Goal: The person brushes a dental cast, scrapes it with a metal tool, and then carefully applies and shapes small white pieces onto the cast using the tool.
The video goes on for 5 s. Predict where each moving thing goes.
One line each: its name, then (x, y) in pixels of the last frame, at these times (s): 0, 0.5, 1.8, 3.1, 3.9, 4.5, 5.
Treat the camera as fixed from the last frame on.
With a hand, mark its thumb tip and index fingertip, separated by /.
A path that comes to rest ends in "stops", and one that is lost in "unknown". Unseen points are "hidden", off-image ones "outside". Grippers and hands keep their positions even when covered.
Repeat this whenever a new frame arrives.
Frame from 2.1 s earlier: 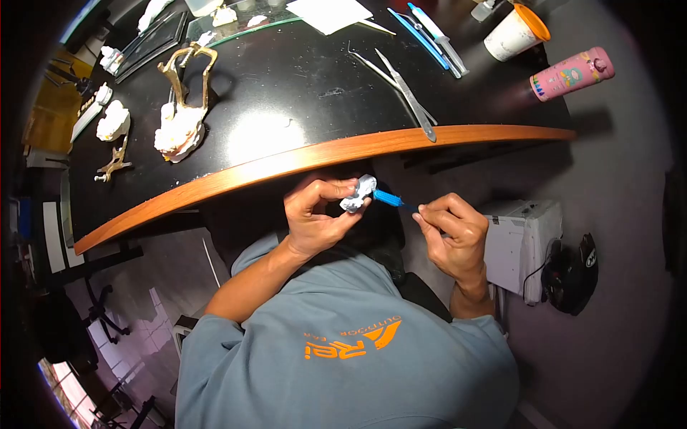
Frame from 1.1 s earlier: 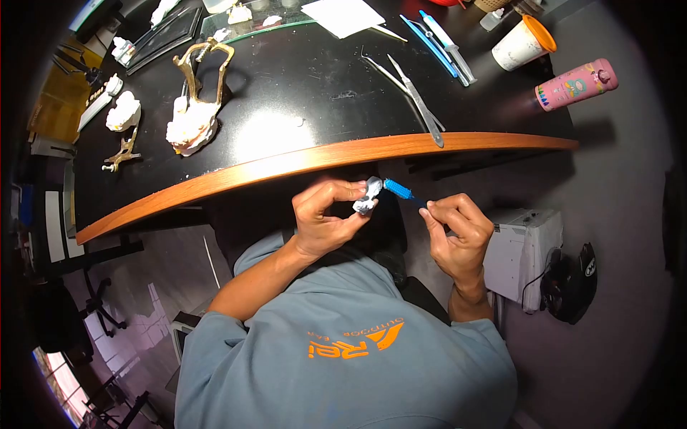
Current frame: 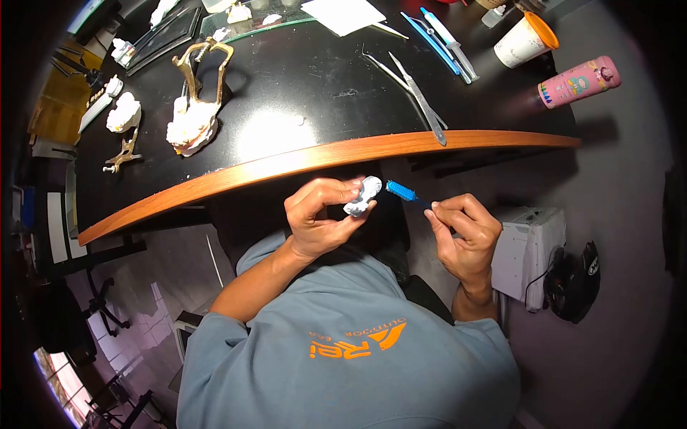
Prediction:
pale blue-white dental cast: (364, 195) (362, 193) (305, 215) (245, 131) (248, 139) (250, 134) (211, 130)
blue toothbrush: (426, 204) (417, 213) (368, 93) (407, 66) stops
left hand: (370, 205)/(355, 196) (368, 204)/(352, 194) (312, 234)/(294, 199) (257, 154)/(236, 109) (260, 163)/(236, 121) (263, 155)/(242, 116) (232, 146)/(201, 115)
right hand: (430, 211)/(434, 207) (424, 217)/(428, 215) (407, 81)/(407, 67) (301, 117)/(304, 111) (301, 123)/(298, 113) (339, 98)/(338, 90) (424, 96)/(428, 92)

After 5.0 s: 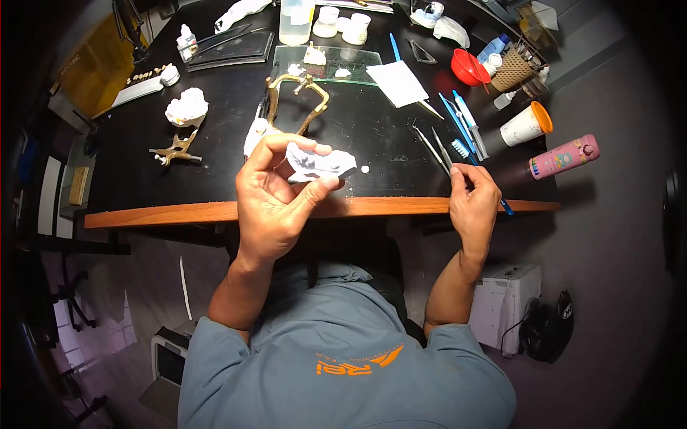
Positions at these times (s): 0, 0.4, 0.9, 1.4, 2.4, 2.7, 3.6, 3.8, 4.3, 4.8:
pale blue-white dental cast: (320, 164) (332, 170) (332, 170) (334, 172) (329, 169) (329, 170) (329, 175) stops
thin metal dental tool with bent tip: (443, 164) (441, 162) (444, 151) (437, 177) (406, 212) (405, 211) (411, 215) (408, 216) (409, 223) (417, 220)
left hand: (334, 183)/(316, 148) (339, 188)/(322, 153) (340, 190)/(324, 154) (342, 192)/(325, 155) (338, 186)/(325, 146) (338, 186)/(327, 149) (340, 193)/(326, 159) (341, 192)/(329, 163) (345, 195)/(332, 172) (345, 196)/(327, 170)
right hand: (453, 170)/(455, 167) (450, 159)/(453, 155) (446, 150)/(443, 145) (459, 181)/(446, 183) (384, 192)/(394, 196) (381, 194)/(393, 202) (385, 196)/(398, 206) (379, 196)/(395, 205) (377, 201)/(395, 208) (386, 200)/(402, 206)

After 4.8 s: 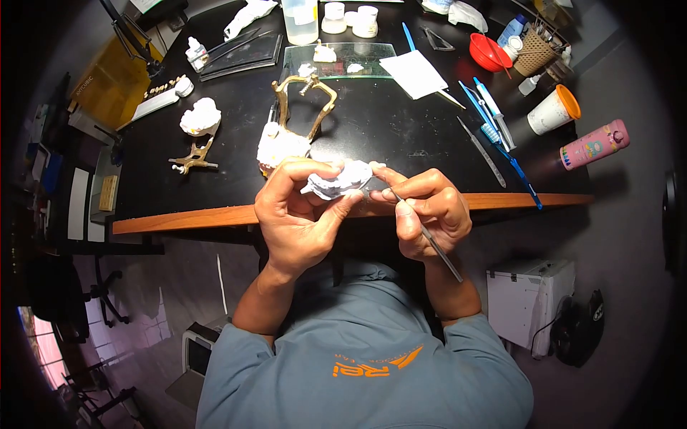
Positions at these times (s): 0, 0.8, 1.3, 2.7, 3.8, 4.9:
right hand: (398, 200)/(415, 206) (384, 204)/(405, 208) (394, 200)/(408, 211) (388, 203)/(407, 205) (381, 208)/(402, 209) (384, 209)/(406, 214)

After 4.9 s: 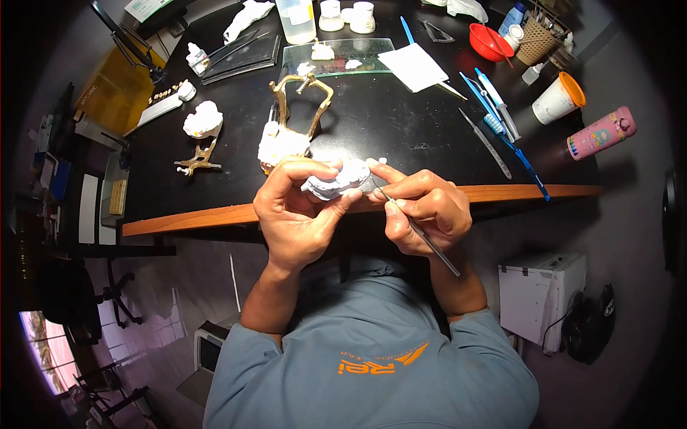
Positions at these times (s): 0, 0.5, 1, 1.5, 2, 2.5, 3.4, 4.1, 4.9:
left hand: (355, 195)/(331, 172) (356, 197)/(333, 175) (352, 193)/(333, 167) (349, 189)/(330, 158) (349, 190)/(332, 159) stops
right hand: (382, 203)/(404, 208) (381, 204)/(405, 208) (388, 198)/(411, 209) (392, 194)/(414, 202) (383, 199)/(404, 201) (380, 198)/(403, 203) (381, 193)/(407, 202) (381, 200)/(405, 204) (391, 190)/(408, 200)

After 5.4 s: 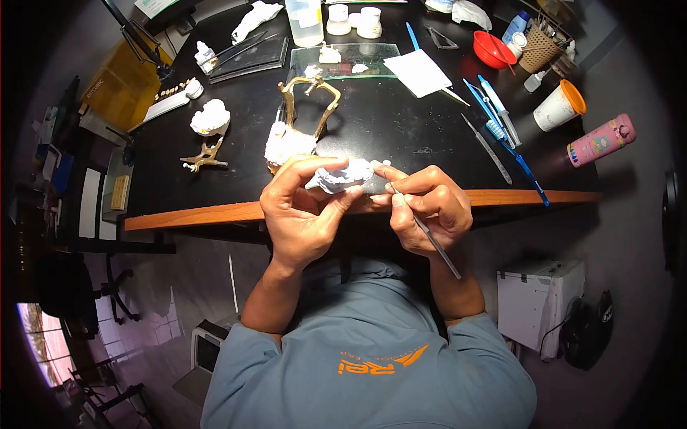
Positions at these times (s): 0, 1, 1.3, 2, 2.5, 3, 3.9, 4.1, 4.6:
pale blue-white dental cast: (342, 176) (347, 175) (350, 177) (379, 201) (469, 242) (466, 234) (460, 233) stops
blue toothbrush: (518, 159) (518, 159) (518, 159) (527, 157) (509, 255) (500, 250) (495, 251) (495, 255) (491, 250)
thin metal dental tool with bent tip: (419, 221) (461, 166) (433, 161) (441, 171) stops
left hand: (357, 191)/(342, 161) (360, 188)/(346, 162) (359, 188)/(349, 165) (384, 215)/(378, 195) (465, 253)/(469, 239) (467, 241)/(471, 225) (457, 241)/(459, 227) stops
right hand: (397, 194)/(410, 201) (447, 147)/(441, 142) (427, 147)/(417, 138) (528, 160)/(531, 157) (508, 254)/(504, 256) (495, 251)/(496, 250) (493, 253)/(494, 252) (496, 256)/(497, 257) (489, 253)/(492, 251)

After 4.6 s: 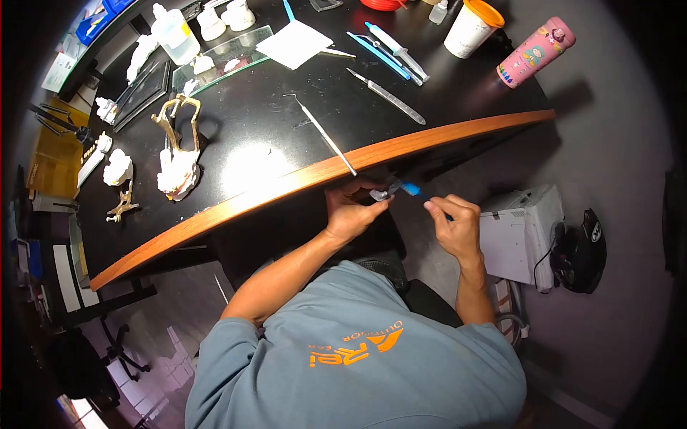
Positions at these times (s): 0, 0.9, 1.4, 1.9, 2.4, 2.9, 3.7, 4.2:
pale blue-white dental cast: (384, 190) (339, 236) (298, 249) (285, 252) (285, 255) (277, 255) (272, 256) (231, 249)
blue toothbrush: (429, 202) (464, 105) (441, 96) stops
left hand: (389, 199)/(383, 185) (343, 253)/(339, 224) (307, 264)/(295, 242) (296, 265)/(282, 244) (298, 268)/(281, 247) (290, 268)/(274, 247) (285, 268)/(269, 248) (246, 264)/(221, 226)
right hand: (427, 205)/(432, 203) (465, 108)/(468, 103) (313, 120)/(304, 108) (272, 152)/(261, 148) (271, 156)/(262, 147) (282, 155)/(268, 141) (269, 153)/(253, 149) (270, 147)/(253, 146)

